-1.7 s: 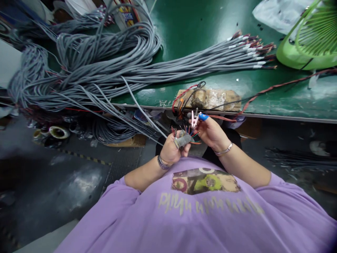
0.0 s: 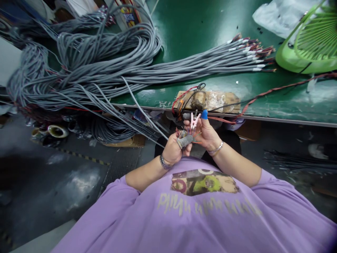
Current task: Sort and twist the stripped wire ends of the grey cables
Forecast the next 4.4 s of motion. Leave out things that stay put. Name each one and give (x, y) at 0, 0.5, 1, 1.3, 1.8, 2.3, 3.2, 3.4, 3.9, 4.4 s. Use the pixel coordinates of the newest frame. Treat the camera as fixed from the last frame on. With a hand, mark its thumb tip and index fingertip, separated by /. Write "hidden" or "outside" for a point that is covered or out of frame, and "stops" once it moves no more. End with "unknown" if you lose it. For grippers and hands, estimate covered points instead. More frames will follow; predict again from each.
bundle of grey cables with stripped ends: (184, 141) (185, 146) (190, 151) (186, 145) (181, 143) (186, 137) (183, 142) (183, 139) (184, 139) (184, 142)
left hand: (192, 136)/(189, 141) (192, 142)/(188, 147) (200, 151)/(193, 150) (193, 141)/(189, 145) (188, 139)/(184, 143) (193, 132)/(190, 137) (191, 136)/(188, 140) (189, 134)/(186, 138) (191, 133)/(187, 137) (190, 137)/(187, 140)
right hand: (205, 105)/(191, 120) (205, 124)/(192, 135) (191, 144)/(195, 144) (196, 141)/(196, 140) (199, 126)/(196, 132) (202, 109)/(193, 121) (205, 105)/(192, 118) (198, 109)/(193, 118) (199, 107)/(191, 118) (203, 112)/(193, 125)

